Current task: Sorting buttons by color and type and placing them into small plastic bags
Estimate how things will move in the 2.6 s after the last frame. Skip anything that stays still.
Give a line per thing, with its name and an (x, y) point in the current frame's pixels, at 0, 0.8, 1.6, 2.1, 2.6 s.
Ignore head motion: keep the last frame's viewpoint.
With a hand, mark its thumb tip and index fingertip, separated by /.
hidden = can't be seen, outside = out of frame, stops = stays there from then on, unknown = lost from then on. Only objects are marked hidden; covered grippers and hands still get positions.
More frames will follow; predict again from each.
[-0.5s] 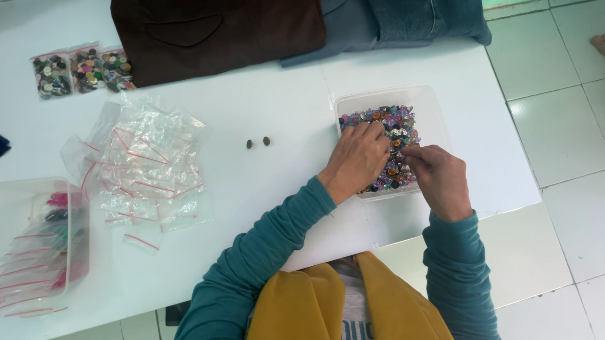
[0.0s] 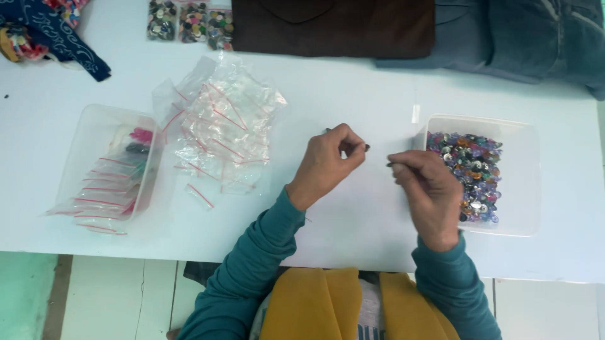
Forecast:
dark round button: (367, 147) (326, 146) stops
dark round button: (389, 164) (339, 147) stops
left hand: (366, 147)/(358, 147) (322, 141)/(319, 136) (446, 165)/(442, 165) (424, 170)/(424, 175) (435, 170)/(432, 172)
right hand: (396, 164)/(393, 155) (346, 148)/(346, 131) (453, 182)/(453, 171) (438, 193)/(436, 184) (454, 182)/(455, 178)

